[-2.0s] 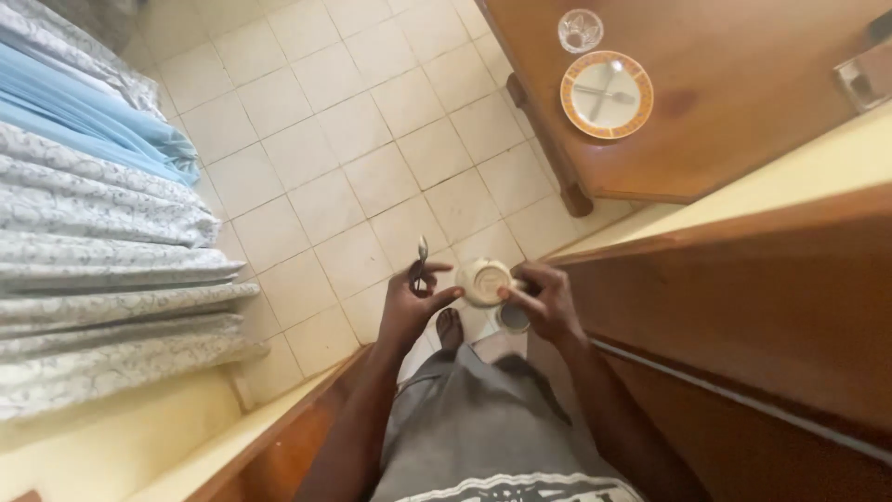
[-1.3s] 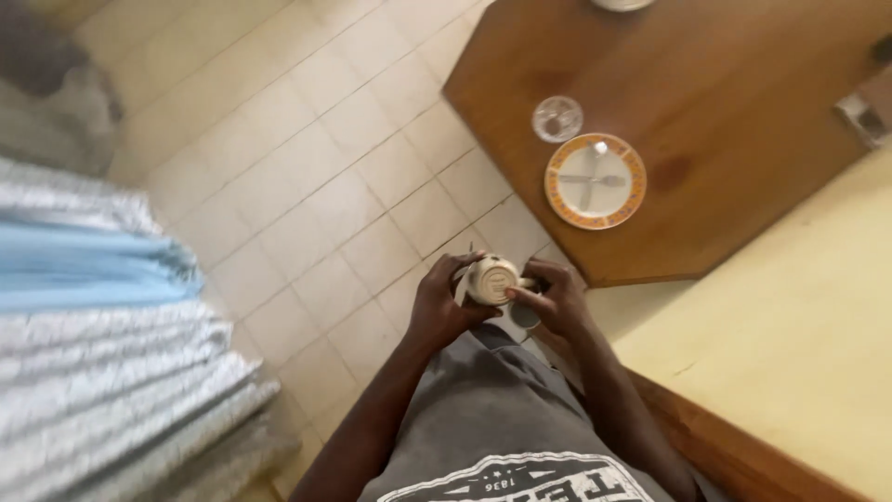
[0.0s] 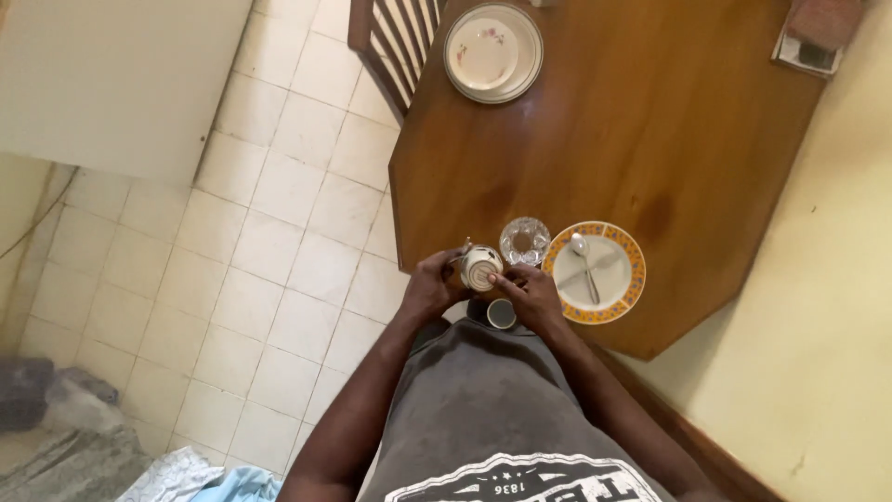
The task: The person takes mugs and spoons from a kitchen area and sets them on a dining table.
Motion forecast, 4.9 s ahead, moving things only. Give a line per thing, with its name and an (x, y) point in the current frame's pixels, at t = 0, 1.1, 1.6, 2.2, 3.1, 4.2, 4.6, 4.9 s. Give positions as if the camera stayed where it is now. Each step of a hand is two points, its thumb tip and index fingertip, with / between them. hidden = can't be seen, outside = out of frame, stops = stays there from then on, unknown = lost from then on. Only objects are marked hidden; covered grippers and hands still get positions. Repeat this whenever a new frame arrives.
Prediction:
cream patterned mug: (481, 268) (471, 219) (475, 220) (479, 226) stops
green and grey mug: (500, 314) (464, 256) (468, 254) (478, 270) (584, 303) (623, 345) (614, 344) (595, 337)
long metal teaspoon: hidden hidden hidden (474, 197) hidden (617, 271) (610, 289) (606, 281)
left hand: (479, 290)/(467, 246) (464, 222)/(461, 205) (462, 224)/(459, 205) (470, 210)/(475, 222) (577, 277)/(573, 277) (628, 292)/(619, 287) (609, 268)/(602, 271) (604, 295)/(597, 293)
right hand: (492, 275)/(502, 275) (474, 228)/(479, 242) (476, 228)/(480, 244) (493, 248)/(498, 251) (604, 279)/(604, 286) (625, 308)/(621, 305) (612, 314)/(609, 314) (604, 309)/(599, 308)

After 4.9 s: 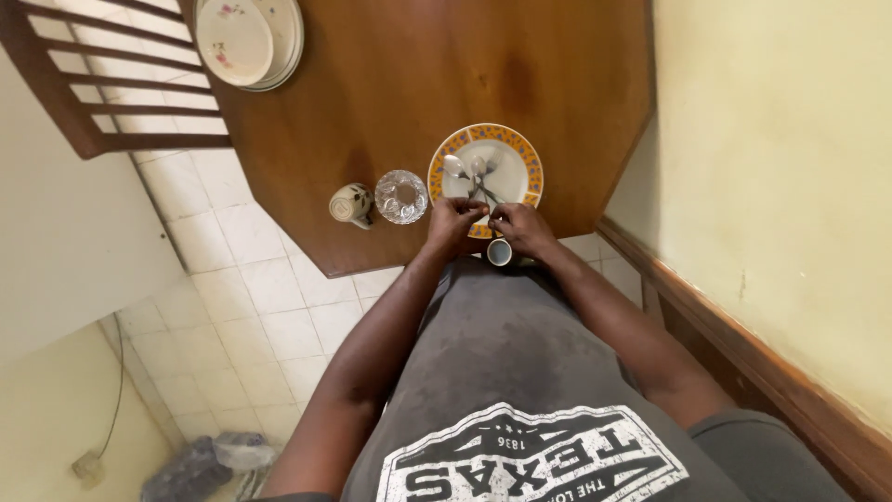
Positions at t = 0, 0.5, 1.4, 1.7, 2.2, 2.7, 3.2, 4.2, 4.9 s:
green and grey mug: (500, 254) (488, 250) (486, 244) (484, 242) (485, 246) (484, 244) (495, 250) (505, 248) (505, 247)
long metal teaspoon: (484, 192) (484, 193) (484, 180) (487, 176) (485, 174) (487, 176) (494, 185) (511, 179) (513, 179)
small metal teaspoon: hidden hidden (468, 182) (469, 182) (467, 182) (466, 182) (461, 179) (452, 172) (459, 169)
left hand: (487, 209)/(485, 208) (487, 209)/(483, 212) (485, 195)/(478, 197) (486, 195)/(479, 197) (482, 195)/(474, 197) (483, 198)/(474, 201) (478, 184)/(471, 196) (469, 177)/(463, 180) (473, 176)/(466, 178)

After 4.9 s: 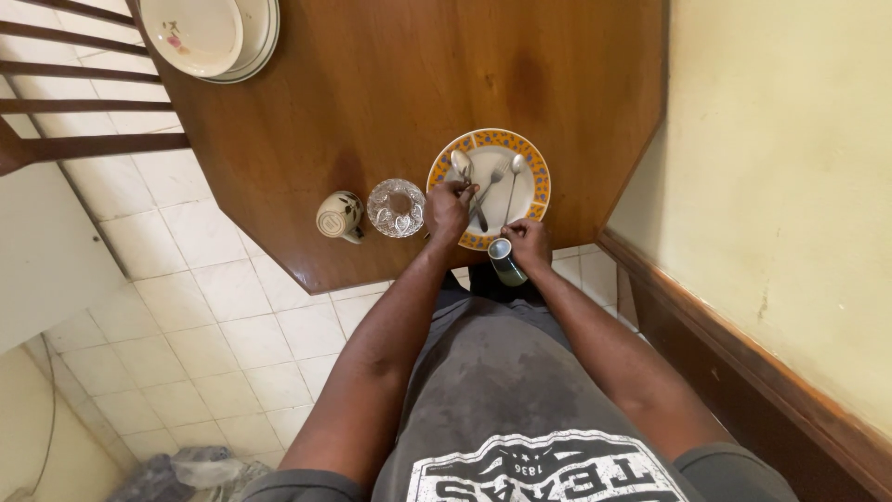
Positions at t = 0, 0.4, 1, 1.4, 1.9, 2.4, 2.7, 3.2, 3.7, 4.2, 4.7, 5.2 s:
green and grey mug: (506, 259) (502, 258) (506, 258) (505, 257) (505, 258) (511, 253) (502, 246) (420, 271) (293, 372) (94, 447) outside outside
small metal teaspoon: (461, 179) (464, 179) (470, 187) (465, 189) (463, 188) (461, 197) (470, 210) (402, 235) (291, 315) (108, 407) outside outside
left hand: (478, 187)/(468, 187) (480, 196)/(471, 194) (485, 206)/(474, 203) (483, 205)/(471, 204) (484, 206)/(470, 204) (479, 209)/(465, 210) (478, 214)/(469, 222) (399, 239)/(426, 254) (285, 321)/(314, 312) (114, 418)/(136, 400) outside outside
right hand: (502, 229)/(507, 228) (499, 227)/(503, 224) (506, 224)/(510, 223) (504, 223)/(510, 223) (499, 224)/(507, 222) (507, 223)/(517, 227) (500, 213)/(505, 224) (416, 303)/(414, 248) (300, 389)/(263, 353) (113, 460)/(61, 439) outside outside

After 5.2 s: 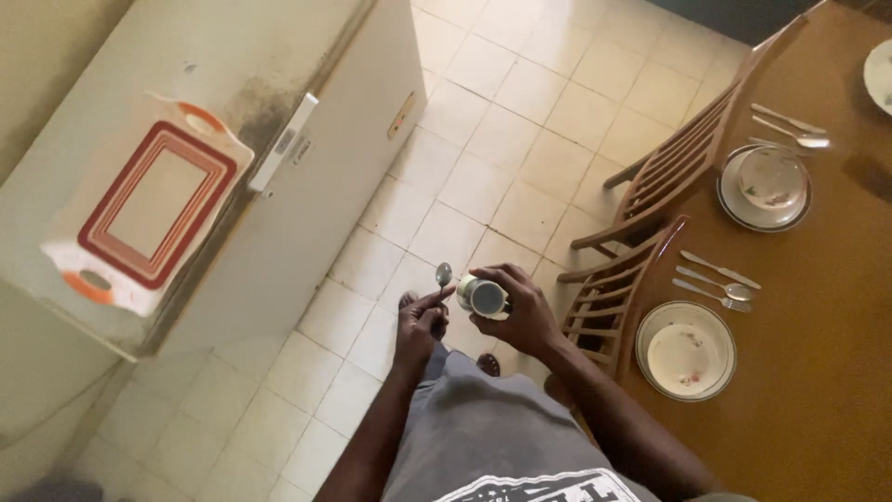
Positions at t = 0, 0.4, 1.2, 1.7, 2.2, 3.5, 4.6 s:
green and grey mug: (482, 296) (474, 140) outside outside outside outside outside
small metal teaspoon: (443, 282) (447, 126) outside outside outside outside outside
left hand: (438, 308)/(452, 287) (434, 144)/(444, 137) outside outside outside outside outside
right hand: (472, 317)/(470, 269) (456, 140)/(472, 94) outside outside outside outside outside

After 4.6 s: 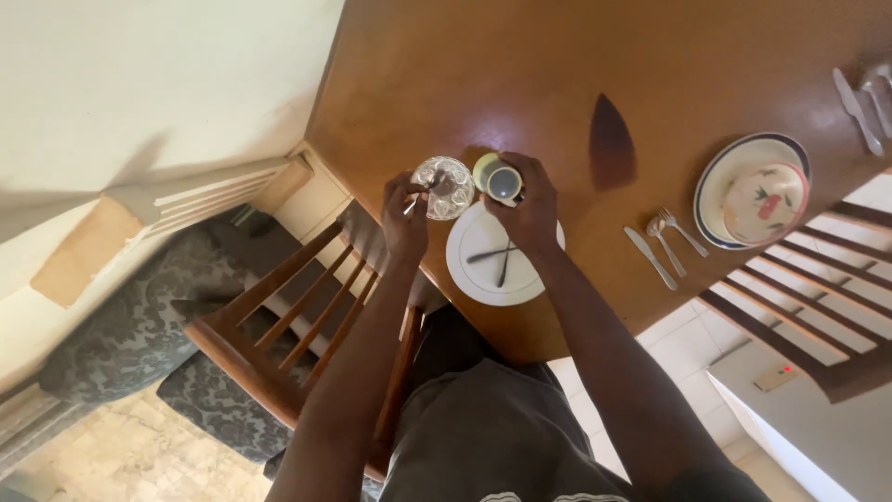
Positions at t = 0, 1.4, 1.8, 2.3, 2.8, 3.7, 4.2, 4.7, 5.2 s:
green and grey mug: (498, 179) (430, 142) stops
small metal teaspoon: (426, 190) (432, 199) (444, 207) (496, 243) (504, 239) (494, 232) (486, 220) stops
left hand: (424, 192)/(422, 184) (430, 201)/(426, 200) (443, 218)/(439, 215) (503, 252)/(499, 247) (518, 249)/(514, 246) (498, 269)/(497, 263) (485, 256)/(480, 251) stops
right hand: (484, 198)/(501, 158) (430, 164)/(420, 117) (440, 164)/(455, 108) (498, 281)/(505, 273) (516, 289)/(516, 284) (486, 297)/(496, 285) (490, 294)/(500, 285) (482, 290)/(493, 268) (485, 301)/(491, 277)

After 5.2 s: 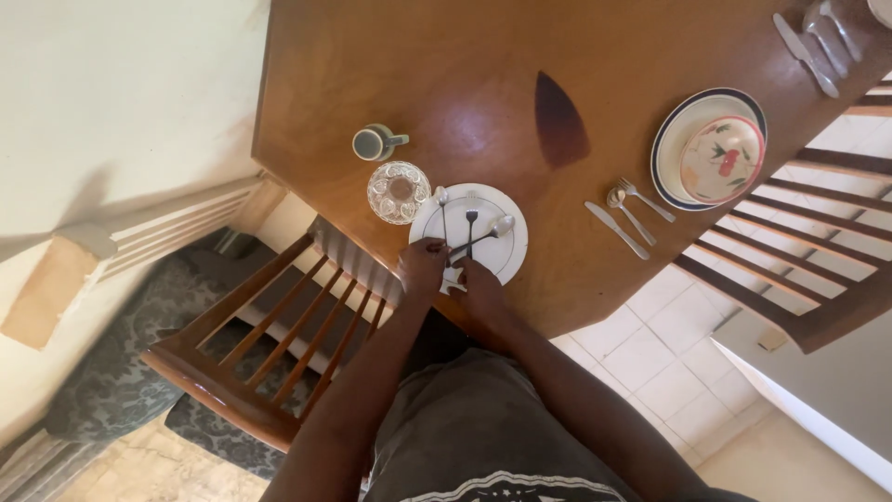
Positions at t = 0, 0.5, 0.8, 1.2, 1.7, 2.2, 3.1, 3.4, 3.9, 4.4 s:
left hand: (449, 248)/(442, 242) (451, 253)/(445, 248) (451, 255)/(444, 250) (449, 257)/(438, 251) (463, 271)/(450, 280) (509, 304)/(499, 316) outside (801, 497)/outside outside outside
right hand: (451, 292)/(455, 267) (456, 289)/(462, 266) (458, 287)/(466, 267) (458, 290)/(465, 273) (488, 288)/(494, 278) (528, 316)/(526, 307) (737, 485)/(711, 466) (815, 485)/(782, 465) outside outside

